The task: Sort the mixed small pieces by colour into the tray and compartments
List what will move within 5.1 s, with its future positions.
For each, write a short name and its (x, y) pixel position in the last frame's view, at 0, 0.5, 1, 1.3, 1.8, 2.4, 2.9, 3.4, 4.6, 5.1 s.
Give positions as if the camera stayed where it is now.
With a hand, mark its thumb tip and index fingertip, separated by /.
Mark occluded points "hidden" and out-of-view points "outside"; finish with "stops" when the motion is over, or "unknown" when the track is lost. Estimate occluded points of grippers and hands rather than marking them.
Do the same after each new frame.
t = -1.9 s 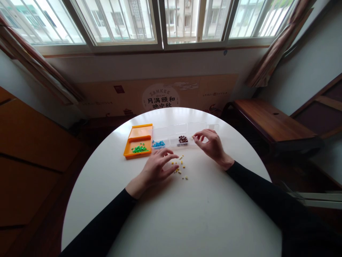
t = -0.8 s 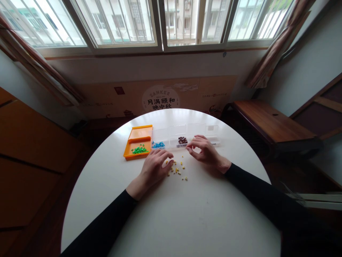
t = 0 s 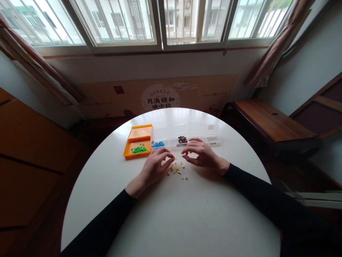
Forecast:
small yellow piece: (175, 158) (177, 159) (183, 150) (183, 149) (196, 136) hidden hidden hidden hidden hidden
small yellow piece: hidden hidden hidden hidden hidden (172, 166) (174, 157) (176, 156) (196, 136) hidden
left hand: (174, 158)/(174, 160) (175, 159)/(175, 161) (173, 159)/(173, 161) (173, 160)/(173, 162) (168, 162)/(169, 163) (171, 166)/(171, 167) (174, 156)/(173, 159) (174, 155)/(175, 158) (169, 162)/(170, 163) (170, 169)/(170, 171)
right hand: (184, 156)/(183, 157) (181, 159)/(180, 161) (185, 151)/(185, 152) (185, 151)/(185, 152) (197, 136)/(197, 137) (191, 142)/(191, 144) (178, 161)/(178, 159) (179, 158)/(179, 160) (197, 136)/(197, 137) (195, 139)/(194, 142)

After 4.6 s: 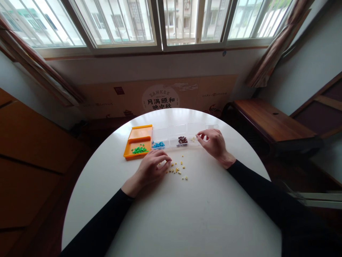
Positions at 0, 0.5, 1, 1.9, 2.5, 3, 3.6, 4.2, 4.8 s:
small yellow piece: hidden (171, 169) (173, 159) (177, 158) (186, 144) (185, 144) (197, 136) hidden hidden
left hand: (170, 162)/(171, 163) (171, 169)/(170, 171) (173, 159)/(171, 162) (175, 160)/(176, 160) (174, 162)/(174, 161) (174, 163)/(174, 164) (173, 163)/(174, 164) (173, 171)/(175, 169) (170, 171)/(173, 168)
right hand: (198, 136)/(198, 137) (195, 139)/(195, 142) (181, 160)/(180, 160) (180, 159)/(180, 161) (188, 146)/(187, 147) (188, 146)/(188, 147) (198, 136)/(198, 137) (190, 145)/(190, 146) (190, 146)/(189, 147)

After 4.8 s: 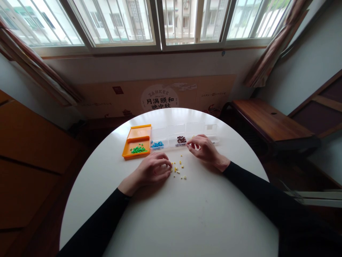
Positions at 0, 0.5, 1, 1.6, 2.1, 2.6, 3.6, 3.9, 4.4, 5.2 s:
small yellow piece: (172, 168) (172, 167) (174, 160) (176, 161) (176, 160) (180, 155) hidden hidden hidden hidden
small yellow piece: hidden hidden hidden hidden hidden hidden (175, 173) (176, 172) (177, 159) (180, 156)
left hand: (169, 171)/(172, 168) (172, 167)/(171, 168) (174, 162)/(173, 164) (175, 163)/(175, 163) (174, 160)/(174, 161) (173, 163)/(174, 162) (174, 176)/(173, 177) (175, 171)/(175, 173) (178, 159)/(177, 162) (172, 159)/(173, 161)
right hand: (188, 146)/(188, 147) (188, 148)/(187, 150) (178, 164)/(177, 161) (178, 163)/(178, 162) (179, 160)/(179, 161) (182, 155)/(183, 157) (197, 136)/(197, 140) (194, 139)/(194, 142) (179, 161)/(180, 159) (181, 156)/(181, 157)

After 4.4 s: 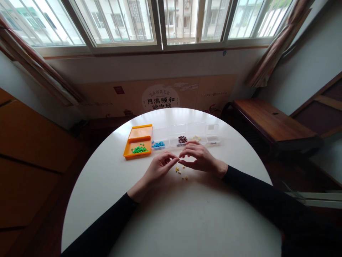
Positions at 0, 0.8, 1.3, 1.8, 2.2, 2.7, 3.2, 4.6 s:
small yellow piece: (178, 159) (181, 156) (185, 147) (197, 137) hidden hidden hidden hidden
small yellow piece: hidden hidden hidden hidden (177, 169) (178, 169) (177, 163) (183, 148)
left hand: (179, 159)/(179, 162) (174, 160)/(174, 161) (172, 160)/(173, 162) (172, 161)/(173, 164) (176, 170)/(177, 169) (177, 169)/(178, 170) (176, 163)/(174, 162) (171, 162)/(171, 160)
right hand: (180, 161)/(181, 160) (183, 157)/(182, 158) (188, 147)/(188, 150) (198, 137)/(198, 138) (194, 140)/(194, 143) (186, 156)/(186, 158) (179, 164)/(179, 164) (185, 149)/(184, 150)

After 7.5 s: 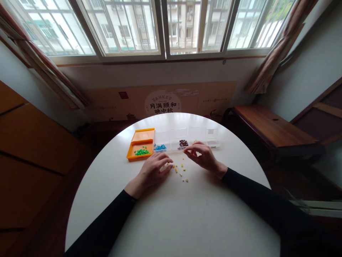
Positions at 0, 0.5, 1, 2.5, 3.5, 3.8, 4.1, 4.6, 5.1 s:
small yellow piece: (183, 151) (184, 151) (189, 146) hidden hidden hidden hidden hidden hidden
small yellow piece: hidden hidden hidden (185, 179) (181, 162) stops
left hand: (171, 165)/(173, 164) (171, 165)/(172, 164) (171, 165)/(173, 164) (172, 169)/(173, 169) (178, 167)/(176, 167) stops
right hand: (186, 152)/(185, 153) (186, 152)/(185, 153) (190, 147)/(189, 148) (187, 182)/(188, 178) (182, 163)/(183, 164) stops

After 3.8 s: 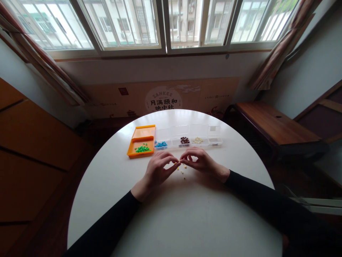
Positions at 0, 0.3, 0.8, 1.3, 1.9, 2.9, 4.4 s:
small yellow piece: (180, 162) (179, 161) (179, 161) (180, 161) (181, 161) (202, 137) hidden
right hand: (181, 162)/(182, 163) (181, 162)/(181, 163) (181, 163)/(182, 163) (182, 162)/(182, 163) (182, 163)/(183, 163) (202, 137)/(203, 138) (182, 165)/(182, 165)

